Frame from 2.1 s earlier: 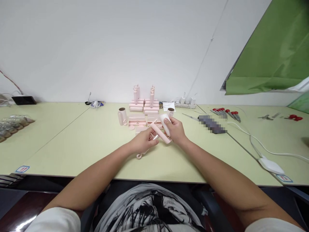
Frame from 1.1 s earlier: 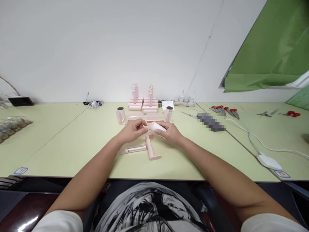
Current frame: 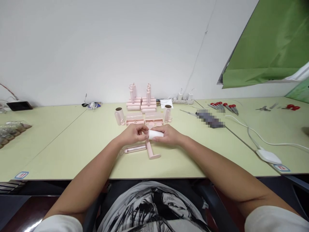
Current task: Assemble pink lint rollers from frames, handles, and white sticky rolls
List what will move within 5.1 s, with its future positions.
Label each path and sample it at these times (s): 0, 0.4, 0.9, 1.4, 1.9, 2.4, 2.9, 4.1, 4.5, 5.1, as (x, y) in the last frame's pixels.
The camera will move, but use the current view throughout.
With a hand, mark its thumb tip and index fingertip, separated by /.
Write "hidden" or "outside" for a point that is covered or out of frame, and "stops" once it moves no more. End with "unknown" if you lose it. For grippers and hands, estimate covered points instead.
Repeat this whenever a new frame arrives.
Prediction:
white sticky roll: (156, 135) (156, 134) (156, 132) (158, 128) (158, 130) (156, 128) (148, 123) stops
round pink end cap: (149, 134) (148, 135) (146, 131) (143, 128) (146, 129) hidden hidden hidden hidden hidden
round pink end cap: hidden hidden hidden hidden hidden hidden (156, 130) (159, 127) (162, 124) (165, 130)
left hand: (147, 137)/(148, 134) (147, 138)/(148, 134) (146, 135)/(151, 129) (142, 125)/(143, 123) (152, 130)/(150, 129) (148, 124)/(147, 129) (139, 118)/(138, 123) unknown
right hand: (153, 140)/(149, 134) (153, 141)/(149, 135) (153, 137)/(149, 131) (153, 127)/(150, 124) (153, 129)/(150, 127) (154, 126)/(150, 122) (156, 130)/(149, 121) (158, 127)/(154, 122) (161, 125)/(161, 124) (166, 132)/(166, 131)

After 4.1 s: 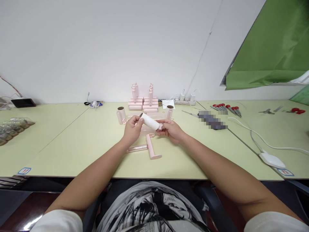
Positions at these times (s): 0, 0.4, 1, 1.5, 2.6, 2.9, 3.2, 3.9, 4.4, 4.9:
white sticky roll: (150, 122) (149, 122) (150, 122) (148, 118) (160, 123) (153, 117) (142, 114) (146, 117) (148, 118) (152, 122)
round pink end cap: hidden hidden hidden hidden hidden (156, 126) (167, 121) (165, 130) (161, 134) (161, 136)
round pink end cap: (160, 127) (164, 125) (167, 130) (167, 132) hidden hidden (165, 132) (165, 132) (160, 138) (158, 141)
right hand: (160, 128)/(156, 122) (163, 126)/(162, 124) (167, 132)/(168, 132) (166, 132)/(169, 131) (146, 136)/(149, 138) (155, 126)/(158, 130) (167, 121)/(173, 123) (166, 130)/(171, 131) (163, 133)/(169, 134) (162, 130)/(168, 132)

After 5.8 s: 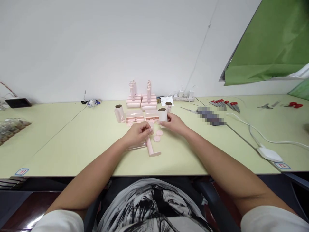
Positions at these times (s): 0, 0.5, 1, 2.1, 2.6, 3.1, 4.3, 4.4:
pink lint roller frame: (150, 146) (150, 146) (150, 146) (147, 116) (153, 123) (156, 130) (148, 131) (148, 132)
translucent pink roller handle: (137, 146) (137, 146) (136, 147) (135, 133) (140, 128) (144, 130) (140, 128) (140, 129)
left hand: (152, 130)/(148, 133) (149, 141)/(142, 139) (145, 153)/(140, 144) (146, 124)/(139, 123) (151, 128)/(148, 126) (153, 134)/(147, 127) (143, 133)/(139, 134) (141, 134)/(136, 134)
right hand: (160, 122)/(162, 119) (161, 127)/(162, 122) (167, 113)/(170, 116) (145, 143)/(143, 143) (152, 125)/(150, 127) (154, 127)/(148, 128) (151, 134)/(150, 134) (151, 134)/(148, 133)

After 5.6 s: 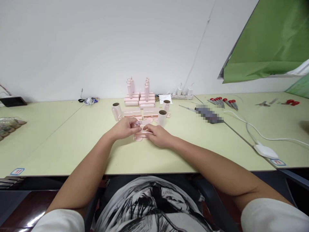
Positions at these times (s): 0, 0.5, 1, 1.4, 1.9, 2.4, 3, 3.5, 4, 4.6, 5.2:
translucent pink roller handle: (137, 124) (137, 126) (136, 123) (135, 126) (136, 126) (136, 129) (135, 120) (152, 129) (155, 125) stops
left hand: (140, 128)/(134, 131) (137, 132)/(135, 131) (135, 129)/(132, 128) (134, 132)/(131, 131) (135, 133)/(132, 132) (139, 138)/(133, 133) (137, 124)/(132, 126) (146, 133)/(147, 130) (141, 124)/(141, 123) (145, 130)/(145, 128) (145, 130)/(144, 129)
right hand: (147, 134)/(143, 131) (148, 132)/(146, 130) (151, 132)/(152, 127) (150, 134)/(148, 129) (150, 136)/(148, 130) (149, 138)/(149, 130) (149, 131)/(153, 128) (146, 131)/(153, 135) (151, 125)/(154, 132) (150, 126)/(149, 132) (149, 127)/(148, 133)

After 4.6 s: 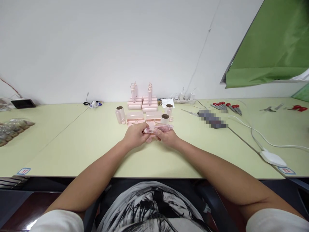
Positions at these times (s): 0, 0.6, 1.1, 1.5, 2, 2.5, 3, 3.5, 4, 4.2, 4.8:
translucent pink roller handle: (159, 129) (158, 130) (159, 129) (159, 130) (159, 130) (159, 130) (162, 126) (160, 128) (162, 133) (171, 129) (177, 115)
small pink handle plug: (145, 130) (145, 131) (146, 131) (146, 132) (146, 132) (146, 132) (152, 130) (147, 132) (148, 137) (148, 135) (142, 121)
left hand: (148, 133)/(147, 132) (148, 133)/(147, 132) (148, 134)/(149, 132) (149, 135)/(149, 134) (149, 134)/(149, 134) (149, 135)/(149, 134) (148, 132)/(150, 130) (152, 134)/(146, 137) (154, 140)/(149, 144) (156, 138)/(147, 141) (141, 119)/(138, 126)
right hand: (153, 129)/(152, 136) (152, 131)/(151, 136) (153, 130)/(149, 136) (153, 130)/(150, 137) (153, 131)/(148, 135) (153, 130)/(148, 135) (158, 121)/(156, 132) (154, 126)/(157, 136) (157, 132)/(159, 140) (165, 128)/(163, 133) (166, 116)/(171, 118)

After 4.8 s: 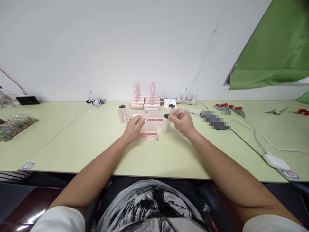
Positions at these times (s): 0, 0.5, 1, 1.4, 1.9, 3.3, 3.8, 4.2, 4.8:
translucent pink roller handle: (180, 115) (174, 121) (171, 123) (168, 124) (168, 124) (168, 124) (168, 124) (168, 124) hidden
small pink handle plug: (144, 120) (147, 122) (148, 124) (149, 125) (149, 125) (162, 128) (163, 134) stops
left hand: (143, 118)/(140, 126) (148, 122)/(142, 128) (151, 125)/(144, 130) (153, 127)/(146, 131) (152, 127)/(147, 130) (150, 125)/(149, 120) (149, 124)/(149, 124) stops
right hand: (169, 116)/(173, 118) (169, 127)/(174, 128) (166, 131)/(169, 131) (164, 133)/(168, 133) (171, 129)/(175, 128) (164, 130)/(168, 131) (165, 136)/(167, 138) (164, 134)/(163, 135) (161, 127)/(161, 130)

